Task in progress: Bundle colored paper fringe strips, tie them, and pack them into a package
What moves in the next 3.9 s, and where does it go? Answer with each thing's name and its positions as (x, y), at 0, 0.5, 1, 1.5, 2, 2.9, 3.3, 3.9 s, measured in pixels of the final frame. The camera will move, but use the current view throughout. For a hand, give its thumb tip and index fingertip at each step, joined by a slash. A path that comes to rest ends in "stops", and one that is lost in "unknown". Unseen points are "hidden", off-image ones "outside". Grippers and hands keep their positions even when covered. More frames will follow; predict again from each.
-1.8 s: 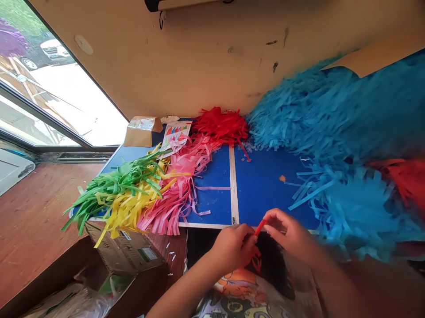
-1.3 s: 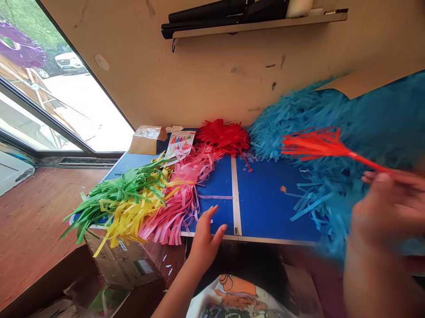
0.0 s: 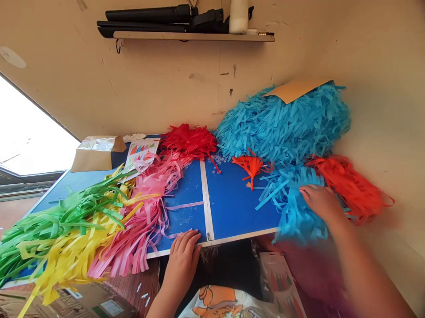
right hand: (301, 191)/(299, 191) (302, 194)/(300, 196) (302, 195)/(301, 197) (295, 205)/(295, 201) (297, 202)/(296, 201) (304, 196)/(297, 195) (307, 193)/(304, 194) (296, 201)/(297, 204)

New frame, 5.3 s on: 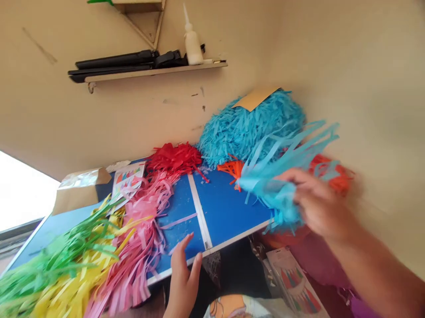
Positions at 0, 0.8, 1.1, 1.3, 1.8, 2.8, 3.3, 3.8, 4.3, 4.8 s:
blue fringed paper sheet: (276, 181) (210, 241) (190, 211) (203, 226) (206, 223) (210, 221) (209, 216) (219, 227) (222, 221) (221, 224)
left hand: (196, 254)/(190, 238) (195, 228)/(196, 222) (175, 234)/(188, 227) (185, 255)/(193, 252) (217, 274)/(216, 267) (214, 248)/(210, 227) (202, 231)/(204, 219) (213, 244)/(213, 231) (219, 246)/(219, 231) (224, 254)/(219, 235)
right hand: (284, 189)/(279, 184) (201, 225)/(203, 210) (205, 220)/(191, 222) (221, 242)/(211, 247) (218, 235)/(215, 237) (219, 238)/(216, 241) (207, 247)/(204, 240) (257, 223)/(251, 220) (254, 198)/(258, 190) (235, 243)/(230, 237)

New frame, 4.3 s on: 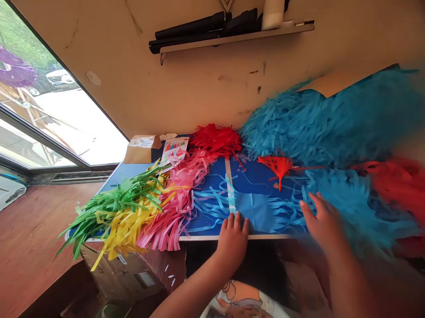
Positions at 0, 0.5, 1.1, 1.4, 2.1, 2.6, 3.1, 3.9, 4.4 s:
blue fringed paper sheet: (252, 212) (251, 214) (251, 219) (252, 214) (253, 215) (251, 213) (250, 209) (246, 205) (246, 203)
left hand: (244, 234)/(247, 220) (249, 243)/(247, 224) (257, 242)/(246, 231) (253, 237)/(254, 227) (246, 219)/(241, 218) (240, 212)/(237, 212) (234, 210)/(235, 209) (232, 201)/(233, 193) (249, 217)/(233, 193)
right hand: (300, 202)/(305, 194) (264, 239)/(259, 230) (260, 226)/(260, 232) (263, 235)/(256, 234) (258, 215)/(261, 222) (256, 209)/(259, 210) (259, 201)/(260, 205) (263, 197)/(261, 195) (263, 195)/(260, 195)

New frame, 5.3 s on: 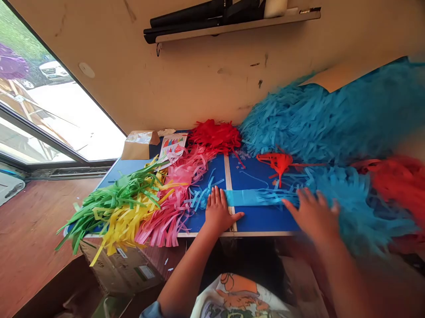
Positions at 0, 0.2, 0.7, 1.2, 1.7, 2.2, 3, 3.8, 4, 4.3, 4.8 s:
blue fringed paper sheet: (245, 198) (244, 198) (241, 198) (248, 195) (246, 195) (247, 199) (250, 215) (248, 214) (248, 213) (248, 213) (253, 212)
right hand: (289, 200)/(303, 193) (292, 192)/(313, 181) (245, 211)/(256, 193) (257, 205)/(252, 204) (250, 202)/(250, 206) (251, 205)/(251, 209) (257, 219)/(256, 220) (261, 206)/(261, 212) (259, 206)/(262, 211) (263, 205)/(263, 204) (266, 203)/(263, 202)

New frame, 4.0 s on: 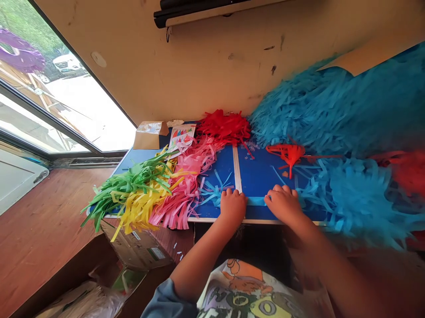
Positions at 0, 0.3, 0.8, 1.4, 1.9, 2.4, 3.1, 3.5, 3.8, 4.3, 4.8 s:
left hand: (246, 198)/(242, 199) (244, 198)/(242, 197) (271, 222)/(263, 198) (252, 227)/(243, 197) (254, 219)/(244, 196) (253, 207)/(252, 205) (243, 202)/(242, 203) (245, 198)/(243, 199) (244, 196)/(242, 198) (244, 195)/(242, 196) (230, 195)/(235, 191)
right hand: (268, 194)/(270, 200) (272, 194)/(272, 193) (275, 192)/(272, 190) (246, 216)/(244, 195) (265, 207)/(265, 196) (264, 204)/(260, 206) (273, 198)/(272, 201) (266, 197)/(266, 199) (267, 194)/(268, 199) (267, 193)/(270, 198) (280, 192)/(277, 189)

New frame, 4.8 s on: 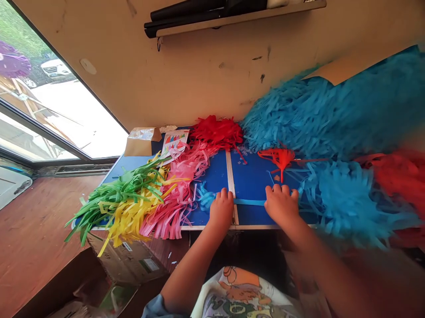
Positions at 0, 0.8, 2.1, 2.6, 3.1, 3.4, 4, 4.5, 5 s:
right hand: (273, 197)/(269, 194) (272, 193)/(266, 189) (253, 197)/(253, 201) (250, 195)/(252, 200) (258, 195)/(257, 199) (259, 195)/(257, 199) (259, 195)/(258, 199) (260, 193)/(259, 199) (261, 193)/(261, 187)

